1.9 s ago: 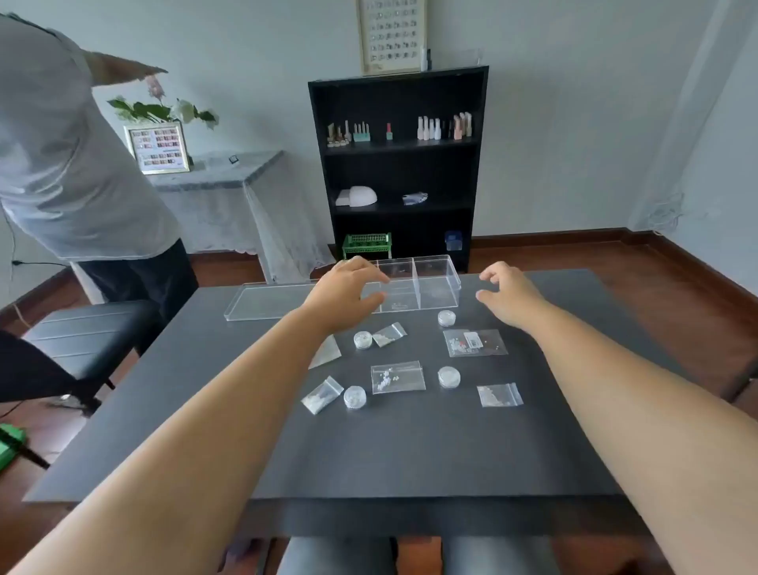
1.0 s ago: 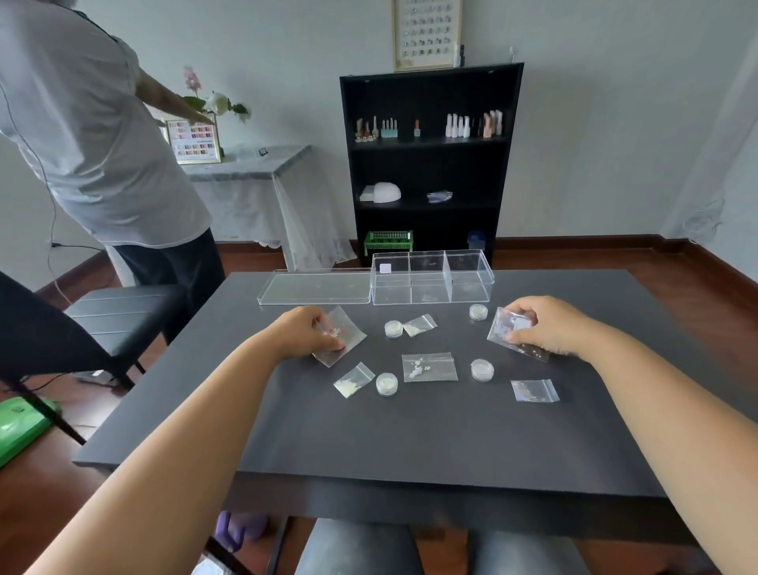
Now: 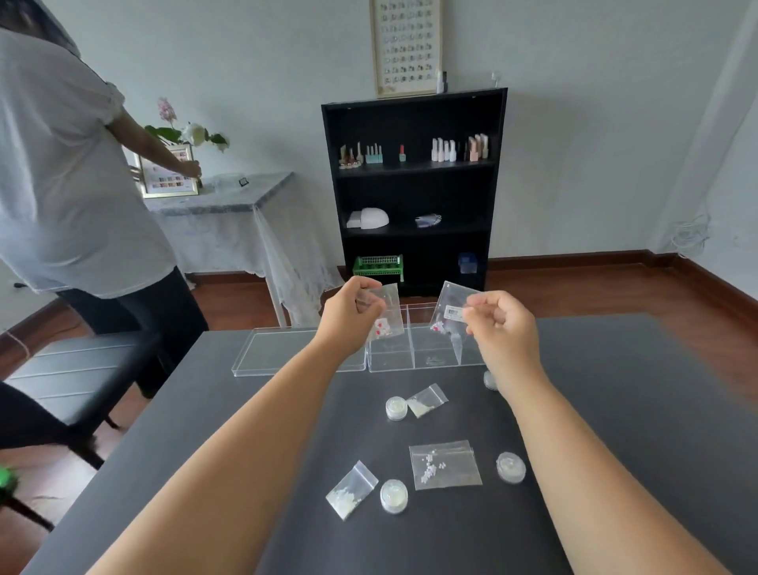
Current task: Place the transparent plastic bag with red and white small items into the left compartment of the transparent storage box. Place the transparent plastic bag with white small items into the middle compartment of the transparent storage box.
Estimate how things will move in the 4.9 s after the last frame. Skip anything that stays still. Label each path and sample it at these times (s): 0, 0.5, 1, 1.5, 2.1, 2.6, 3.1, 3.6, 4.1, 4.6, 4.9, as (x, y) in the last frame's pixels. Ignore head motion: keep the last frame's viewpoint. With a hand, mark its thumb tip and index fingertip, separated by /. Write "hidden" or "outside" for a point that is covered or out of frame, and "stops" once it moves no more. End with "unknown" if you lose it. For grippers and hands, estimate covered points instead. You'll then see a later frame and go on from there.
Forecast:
clear bag of red and white items: (381, 311) (392, 339) (394, 343) (389, 348) hidden hidden hidden hidden hidden hidden hidden
labelled clear bag of red and white items: (455, 308) (466, 321) (460, 324) (412, 296) (389, 332) (389, 352) (389, 352) (389, 352) (389, 352) hidden hidden
wide clear bag of white flower pieces: (445, 465) (445, 465) (445, 465) (445, 465) (445, 465) (445, 465) (455, 463) (434, 402) (383, 316) (389, 351) (389, 351)
left hand: (380, 301)/(380, 286) (386, 314)/(398, 319) (378, 317)/(381, 337) (352, 350)/(364, 335) (367, 364)/(368, 335) (371, 364)/(375, 336) (460, 485)/(463, 430) (438, 384)/(445, 386) (372, 307)/(384, 293) (391, 312)/(396, 308) (435, 399)/(429, 385)
right hand: (467, 311)/(466, 305) (477, 320)/(479, 314) (470, 324)/(470, 319) (430, 296)/(430, 272) (396, 315)/(385, 301) (391, 312)/(392, 298) (524, 366)/(508, 354) (546, 440)/(539, 415) (573, 505)/(568, 469) (572, 507)/(563, 464) (571, 504)/(570, 474)

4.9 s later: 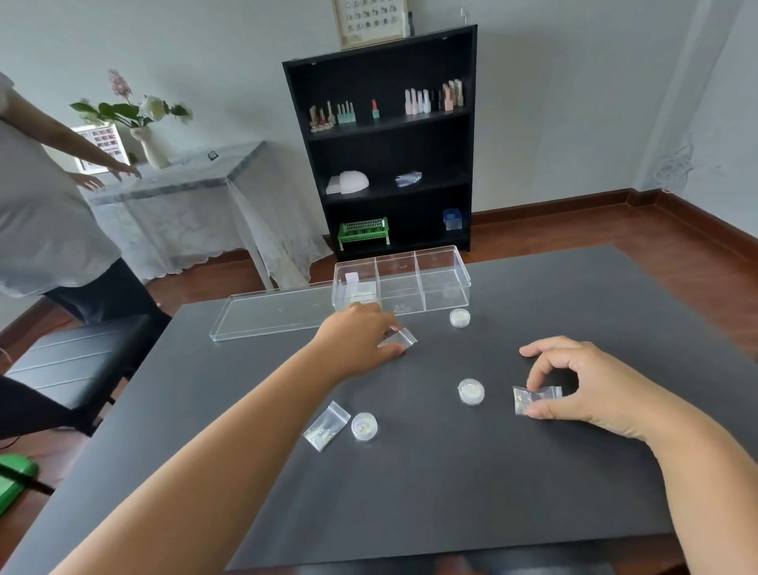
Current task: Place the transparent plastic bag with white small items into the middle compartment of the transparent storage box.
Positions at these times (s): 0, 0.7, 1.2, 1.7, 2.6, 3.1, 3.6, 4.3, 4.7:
small zip bag of cream items: (399, 340) (386, 265) (392, 292) (392, 301) (393, 307) (393, 307) (393, 307) (393, 307) hidden
small zip bag of white items: (537, 401) (458, 254) (424, 257) (427, 259) (392, 281) (399, 296) (396, 297) (390, 299) hidden
small zip bag of pale yellow items: (327, 426) (327, 426) (327, 426) (327, 426) (328, 425) (330, 421) (340, 398) (402, 265) (407, 294)
left hand: (402, 340)/(398, 329) (384, 264)/(381, 265) (396, 278)/(396, 285) (391, 275)/(395, 281) (344, 413)/(346, 381) (329, 429)/(336, 405) (329, 397)/(320, 389) (360, 317)/(358, 280) (366, 327)/(368, 297)
right hand: (525, 416)/(525, 391) (454, 253)/(441, 251) (434, 257)/(429, 252) (436, 256)/(432, 253) (400, 261)/(387, 263) (410, 272)/(393, 284) (371, 305)/(361, 308) (405, 260)/(410, 262) (404, 273)/(404, 281)

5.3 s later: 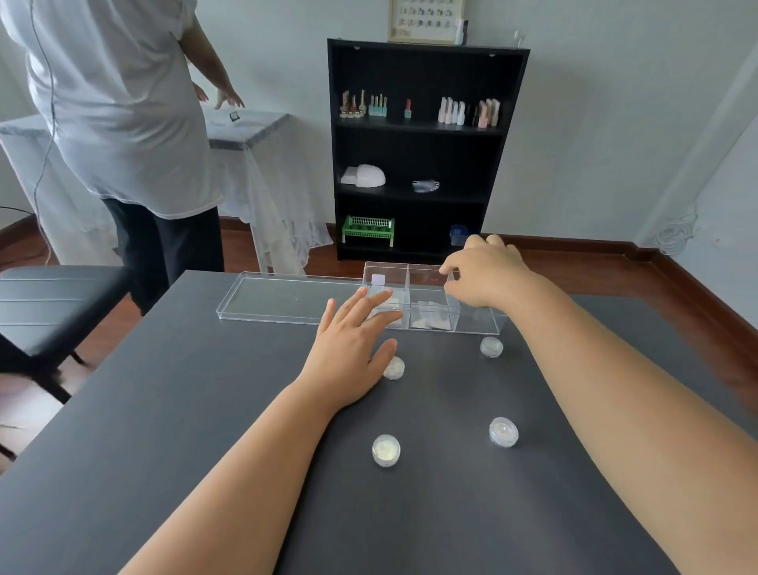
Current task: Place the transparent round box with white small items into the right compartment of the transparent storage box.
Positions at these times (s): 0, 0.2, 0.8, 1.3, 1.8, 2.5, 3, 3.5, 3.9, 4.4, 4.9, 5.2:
small round clear jar of white items: (393, 368) (393, 366) (442, 314) (477, 293) (463, 317) stops
small round clear jar of white items: (491, 347) (491, 347) (509, 355) (550, 355) (549, 354) (502, 275) (478, 309) (483, 322) stops
small round clear jar of pale yellow items: (386, 451) (386, 451) (386, 451) (386, 451) (386, 451) (386, 451) (386, 451) (386, 451) (386, 451) (437, 358) (477, 287) (461, 305)
small round clear jar of white items: (503, 432) (503, 432) (503, 432) (503, 432) (503, 432) (503, 432) (503, 432) (503, 432) (503, 432) (511, 376) (524, 373) (523, 374)
left hand: (394, 337)/(402, 311) (400, 367)/(408, 343) (450, 324)/(464, 316) (483, 299)/(486, 299) (480, 301)/(469, 311) (411, 312)/(415, 293) (401, 325)/(410, 301) (398, 320)/(408, 298) (427, 438)/(442, 395) (450, 365)/(460, 358) (476, 293)/(486, 290) (472, 301)/(471, 301)
right hand: (450, 278)/(441, 271) (489, 301)/(475, 303) (507, 357)/(505, 364) (548, 360)/(537, 354) (547, 356)/(536, 349) (496, 277)/(489, 267) (486, 295)/(479, 298) (482, 296)/(476, 304) (499, 428)/(481, 397) (496, 385)/(498, 377) (510, 380)/(513, 372) (510, 380)/(512, 371)

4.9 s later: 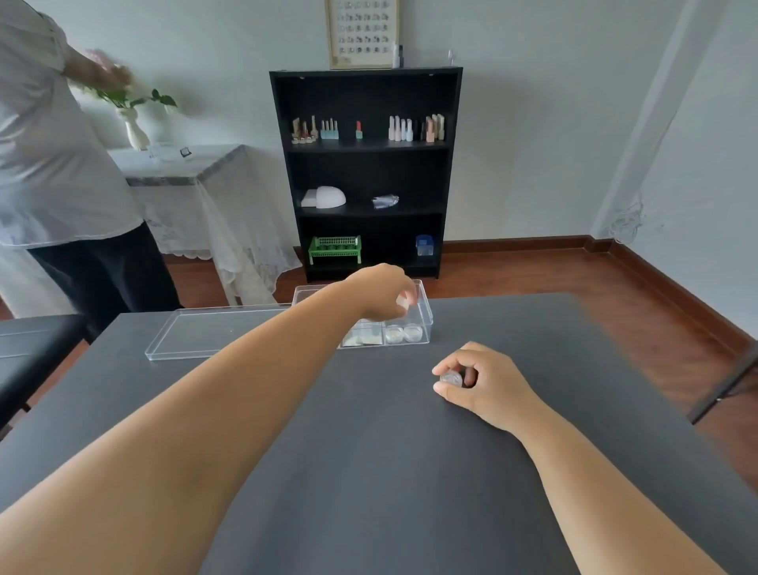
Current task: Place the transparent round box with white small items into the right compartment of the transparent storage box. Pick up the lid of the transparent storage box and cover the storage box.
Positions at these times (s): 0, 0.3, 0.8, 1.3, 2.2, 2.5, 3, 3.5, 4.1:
small round clear jar of pale yellow items: (405, 300) (394, 318) stops
small round clear jar of white items: (451, 379) (450, 381) (452, 363) (414, 293) (412, 316) stops
clear rectangular lid: (220, 332) (220, 332) (220, 332) (220, 332) (220, 332) (219, 333) (179, 383) (294, 403) (356, 345)
left hand: (403, 306)/(414, 302) (403, 314)/(403, 314) (389, 297)/(396, 305) (338, 320)/(337, 298) (332, 331)/(337, 297) (242, 350)/(255, 322) (154, 410)/(159, 411) (263, 411)/(271, 411) (327, 399)/(249, 293)
right hand: (436, 388)/(436, 380) (436, 388)/(435, 379) (443, 368)/(441, 359) (411, 297)/(401, 283) (403, 302)/(399, 313) (440, 311)/(420, 311) (391, 379)/(366, 379) (356, 398)/(346, 394) (432, 335)/(440, 317)

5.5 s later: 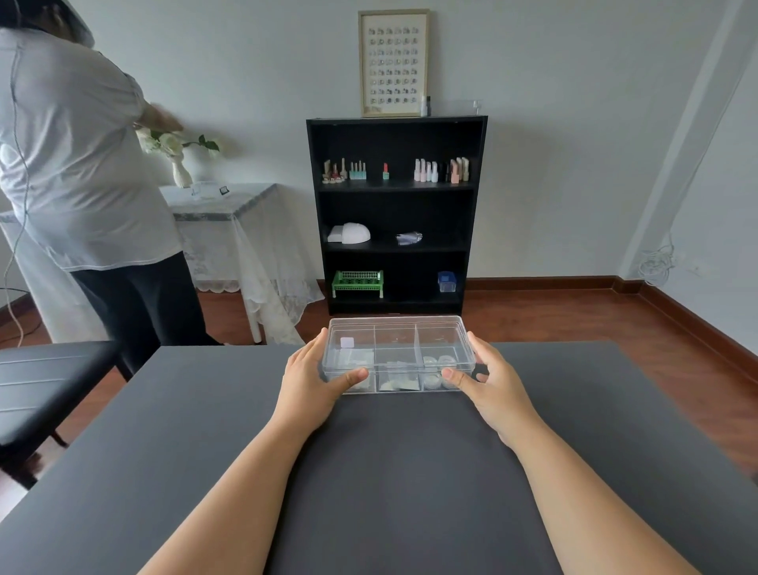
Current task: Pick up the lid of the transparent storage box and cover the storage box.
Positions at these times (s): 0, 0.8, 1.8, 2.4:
left hand: (365, 367)/(323, 324) (367, 366)/(327, 327) (359, 374)/(359, 351) (359, 369)/(359, 347)
right hand: (442, 369)/(464, 330) (444, 369)/(466, 334) (447, 375)/(447, 350) (449, 369)/(446, 346)

